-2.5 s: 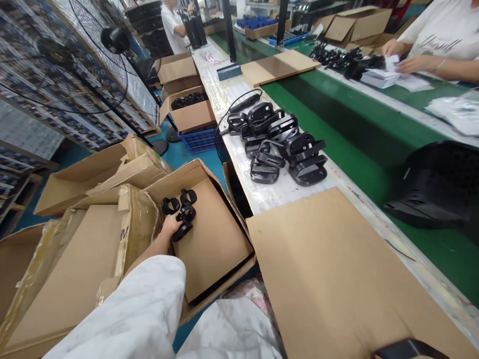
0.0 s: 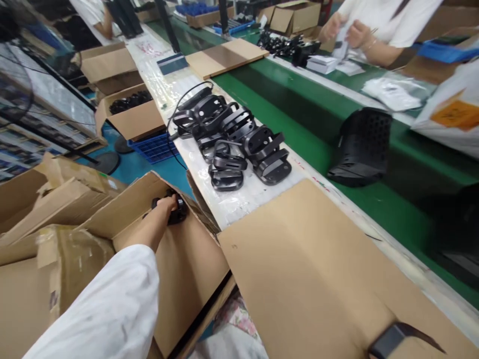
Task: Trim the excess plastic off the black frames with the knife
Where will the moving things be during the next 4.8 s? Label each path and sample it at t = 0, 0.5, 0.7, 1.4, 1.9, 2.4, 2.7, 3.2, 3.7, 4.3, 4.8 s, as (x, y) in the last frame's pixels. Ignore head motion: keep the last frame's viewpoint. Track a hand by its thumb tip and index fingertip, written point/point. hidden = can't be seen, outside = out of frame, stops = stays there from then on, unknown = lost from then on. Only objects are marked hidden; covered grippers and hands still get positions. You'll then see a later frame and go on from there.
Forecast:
bunch of black plastic frames: hidden (132, 243) (166, 245) (339, 258) (366, 246) stops
black plastic frame with handle: hidden hidden hidden hidden (319, 250) hidden outside outside outside outside hidden
black plastic frame with handle: hidden hidden hidden (322, 292) (349, 317) stops
curved black plastic strip: hidden (385, 331) (392, 339) outside outside outside outside outside outside hidden hidden

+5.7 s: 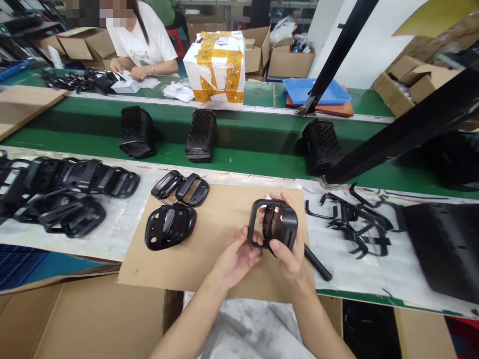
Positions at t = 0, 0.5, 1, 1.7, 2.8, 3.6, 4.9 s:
hammer with white-wrapped head: (304, 248) (304, 248) (294, 231) (273, 240) (270, 226) (268, 236) hidden
black plastic frame with handle: (272, 225) (255, 222) (247, 204) (249, 203) (249, 214) (249, 201) (257, 209)
left hand: (248, 226)/(255, 239) (240, 205)/(247, 218) (240, 186)/(236, 202) (242, 191)/(239, 208) (235, 192)/(241, 197) (241, 193)/(236, 207) (233, 186)/(235, 208)
right hand: (270, 238)/(281, 196) (248, 240)/(264, 194) (291, 232)/(289, 235) (274, 235)/(276, 252) (262, 235)/(264, 236) (272, 232)/(266, 228) (265, 233)/(264, 207)

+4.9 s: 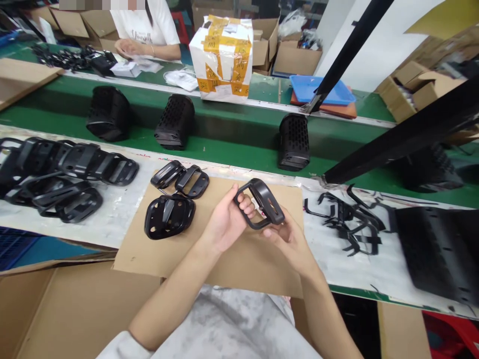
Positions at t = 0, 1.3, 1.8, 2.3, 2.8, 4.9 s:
black plastic frame with handle: (259, 203) outside hidden hidden hidden hidden
black plastic frame with handle: (168, 216) (168, 216) (167, 244) (208, 226) (243, 224) (266, 235)
left hand: (237, 178)/(237, 201) outside (99, 224)/(104, 226) (108, 262)/(105, 265) (233, 215)/(232, 218) unknown

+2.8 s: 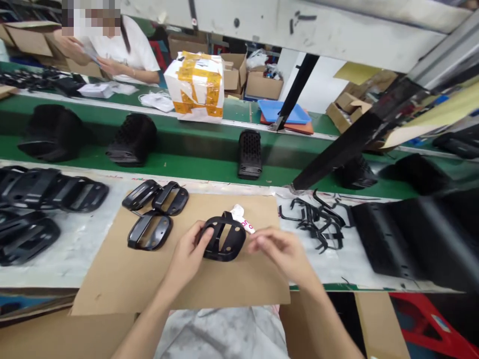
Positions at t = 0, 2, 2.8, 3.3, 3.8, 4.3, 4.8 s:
hammer with white-wrapped head: (251, 229) (251, 229) (251, 229) (251, 229) (251, 229) (264, 235) (258, 245)
black plastic frame with handle: (222, 237) (245, 245) (247, 252) (250, 240) (237, 237) (225, 213) (234, 212)
right hand: (258, 237)/(250, 240) (239, 251)/(251, 214) (240, 262)/(244, 227) (248, 240)/(252, 212) (230, 251)/(239, 211) (260, 233)/(258, 236) (253, 240)/(256, 255)

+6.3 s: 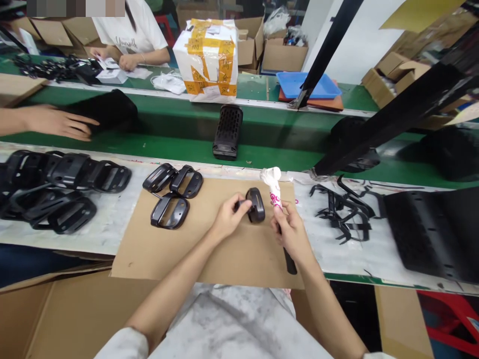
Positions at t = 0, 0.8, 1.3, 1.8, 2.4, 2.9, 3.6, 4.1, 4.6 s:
hammer with white-wrapped head: (278, 211) (276, 219) (279, 217) (279, 222) stops
black plastic frame with handle: (253, 205) (246, 195) (232, 202) (262, 244) (264, 240) (270, 237) (250, 255) (63, 310) hidden
left hand: (250, 200)/(243, 209) (241, 188)/(234, 200) (212, 180)/(209, 201) (251, 251)/(248, 222) (245, 238)/(250, 241) (246, 227)/(253, 239) (218, 247)/(226, 262) (50, 307)/(50, 314) (42, 265)/(38, 262)
right hand: (274, 207)/(271, 208) (267, 218)/(261, 216) (277, 215)/(274, 206) (254, 217)/(250, 208) (260, 215)/(258, 209) (268, 211)/(261, 205) (246, 232)/(240, 223) (235, 243)/(236, 238) (239, 244)/(238, 240)

